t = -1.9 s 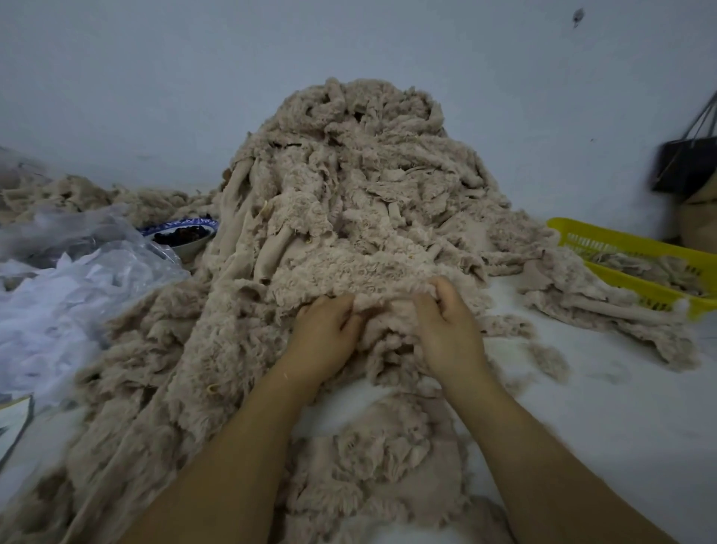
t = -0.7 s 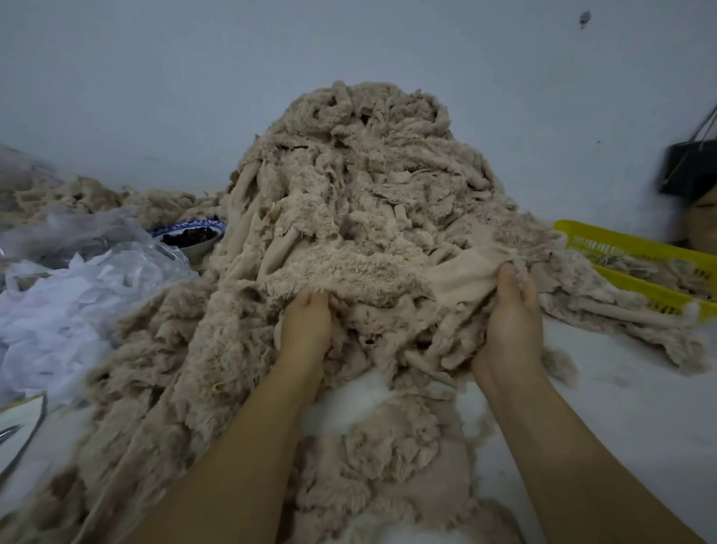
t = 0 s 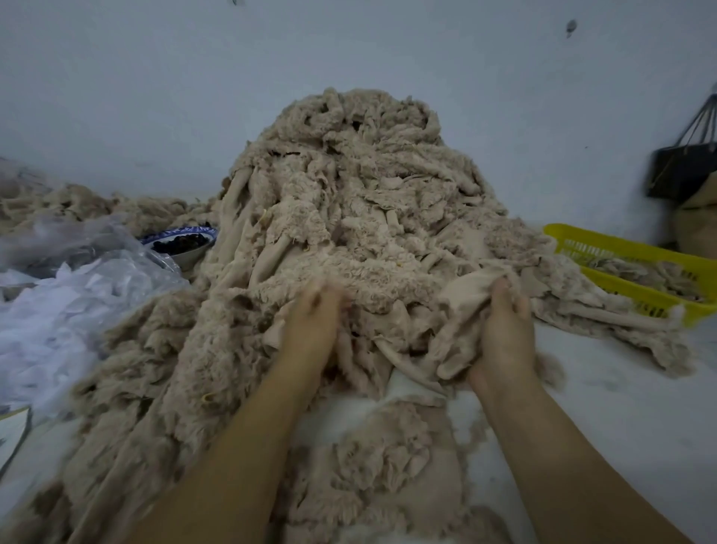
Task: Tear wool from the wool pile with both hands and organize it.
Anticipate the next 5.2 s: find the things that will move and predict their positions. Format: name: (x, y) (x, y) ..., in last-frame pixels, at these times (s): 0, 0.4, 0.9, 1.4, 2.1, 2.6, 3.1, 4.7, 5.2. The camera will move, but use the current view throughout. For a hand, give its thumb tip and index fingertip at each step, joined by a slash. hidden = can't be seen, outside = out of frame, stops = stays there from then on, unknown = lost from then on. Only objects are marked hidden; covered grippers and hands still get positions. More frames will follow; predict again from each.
beige wool piece with smooth backing: (465, 308) (419, 286) (379, 317) (406, 316) (393, 306) (371, 311) (549, 243) (552, 274) (552, 274)
fluffy beige wool piece: hidden hidden hidden hidden hidden hidden hidden (402, 307) (455, 357)
left hand: (341, 283)/(351, 298) (438, 323)/(417, 312) (310, 261)/(324, 254) (382, 288)/(385, 311) (360, 272)/(373, 284) (361, 288)/(373, 273) (350, 284)/(367, 288) (372, 322)/(371, 326) (350, 284)/(350, 283)
right hand: (499, 281)/(493, 280) (441, 266)/(431, 254) (414, 284)/(418, 310) (422, 271)/(411, 281) (448, 262)/(423, 270) (376, 298)/(373, 283) (448, 268)/(432, 279) (444, 282)/(415, 283) unknown

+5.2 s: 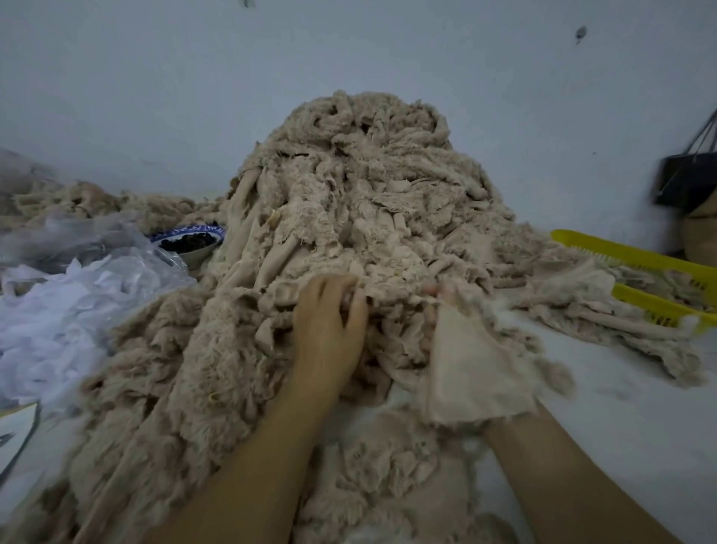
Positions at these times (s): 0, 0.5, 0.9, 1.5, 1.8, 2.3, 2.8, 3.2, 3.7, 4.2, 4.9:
fluffy beige wool piece: (465, 365) (394, 351) (378, 327) (360, 339) (352, 340) (402, 310) (559, 279) stops
long beige wool strip: hidden hidden hidden hidden hidden hidden (397, 304) (417, 316) (387, 323) (379, 320) (371, 300)
left hand: (358, 288)/(358, 287) (395, 300)/(407, 319) (359, 280)/(366, 296) (358, 301)/(371, 283) (323, 255)/(356, 280) (352, 275)/(368, 285) (371, 298)/(372, 301) (406, 354)/(402, 314) (308, 304)/(310, 279) (283, 276)/(294, 267) (368, 299)/(373, 269)

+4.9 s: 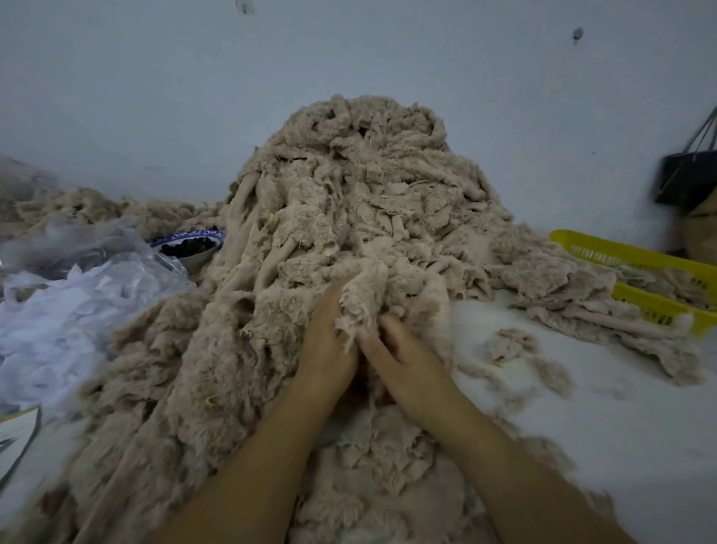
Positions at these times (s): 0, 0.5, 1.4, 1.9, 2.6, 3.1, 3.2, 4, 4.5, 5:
long beige wool strip: (367, 301) (354, 314) (399, 310) (391, 331) (411, 314) (432, 315) (425, 324) (358, 302) (421, 344) (399, 314)
left hand: (364, 300)/(370, 270) (301, 299)/(310, 281) (401, 295)/(405, 325) (356, 283)/(364, 300) (358, 287)/(332, 244) (405, 318)/(406, 284) (433, 347)/(422, 303) (306, 266)/(344, 261) (405, 327)/(408, 326) (396, 321)/(407, 307)
right hand: (355, 325)/(359, 341) (378, 339)/(403, 352) (429, 324)/(413, 291) (453, 302)/(444, 299) (440, 288)/(427, 291) (449, 289)/(422, 292) (448, 283)/(416, 293) (377, 328)/(384, 342) (425, 295)/(410, 289) (398, 307)/(390, 310)

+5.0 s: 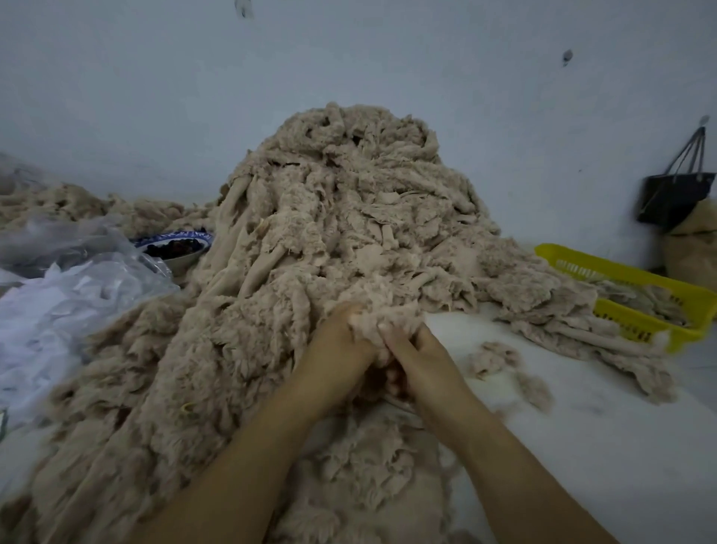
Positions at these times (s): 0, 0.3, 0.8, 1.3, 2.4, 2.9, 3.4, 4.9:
long beige wool strip: (384, 325) (383, 334) (527, 303) stops
beige wool scrap: hidden hidden (400, 347) (390, 355) (330, 338) (377, 332) (367, 339) (369, 335)
left hand: (381, 332)/(393, 318) (345, 289)/(346, 294) (394, 359)/(395, 352) (309, 311)/(304, 287) (321, 283)/(335, 301) (363, 301)/(367, 344) (357, 296)/(360, 338) (362, 304)/(378, 296)
right hand: (383, 318)/(376, 320) (402, 313)/(392, 312) (397, 316)/(383, 316) (443, 296)/(433, 315) (468, 292)/(453, 289) (390, 315)/(373, 326) (375, 308)/(358, 318) (386, 333)/(385, 308)

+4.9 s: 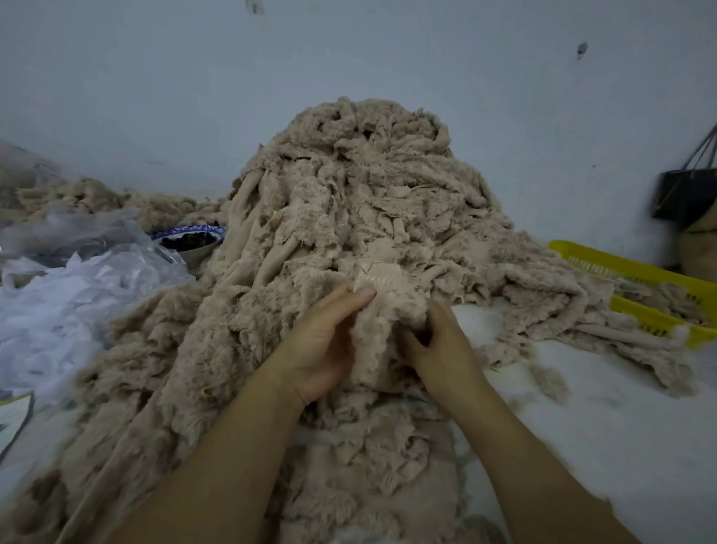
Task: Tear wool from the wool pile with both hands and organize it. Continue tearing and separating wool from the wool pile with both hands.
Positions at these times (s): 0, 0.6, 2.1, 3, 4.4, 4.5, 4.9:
beige wool scrap: (383, 325) (385, 311) (541, 290) hidden hidden hidden hidden
beige wool strip with smooth backing: hidden hidden (379, 347) (386, 319) (324, 293) (307, 293) (387, 309)
left hand: (378, 292)/(393, 285) (370, 281)/(380, 288) (352, 331)/(388, 311) (276, 290)/(275, 271) (284, 260)/(303, 260) (255, 258)/(270, 255) (379, 286)/(383, 319)
right hand: (399, 323)/(399, 298) (387, 313)/(389, 281) (370, 351)/(383, 359) (477, 287)/(446, 298) (403, 309)/(410, 344) (424, 301)/(417, 341) (398, 304)/(411, 340)

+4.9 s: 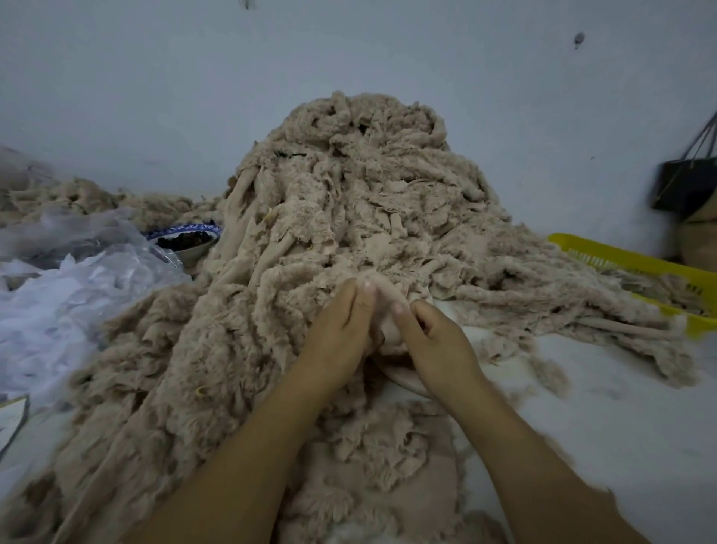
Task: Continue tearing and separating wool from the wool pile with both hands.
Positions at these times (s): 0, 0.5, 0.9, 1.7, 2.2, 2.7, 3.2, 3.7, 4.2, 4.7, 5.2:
beige wool strip with smooth backing: (383, 305) (406, 291) (381, 307) hidden hidden hidden hidden hidden hidden hidden hidden
ragged beige wool piece: hidden hidden hidden (405, 300) (360, 318) (367, 329) (406, 300) (388, 306) (521, 270) (529, 287) (529, 287)
left hand: (375, 282)/(380, 314) (306, 293)/(311, 281) (345, 304)/(360, 274) (396, 294)/(396, 283) (298, 275)/(302, 259) (316, 266)/(340, 261) (379, 294)/(397, 306) (374, 320)/(381, 312) (366, 318)/(358, 295) (349, 305)/(347, 316) (384, 300)/(385, 315)
right hand: (395, 300)/(408, 336) (488, 284)/(481, 315) (393, 296)/(387, 299) (415, 287)/(402, 288) (448, 295)/(437, 294) (398, 303)/(396, 303) (424, 289)/(414, 282) (381, 308)/(386, 305) (451, 287)/(423, 305) (386, 340)/(390, 355) (401, 292)/(383, 317)

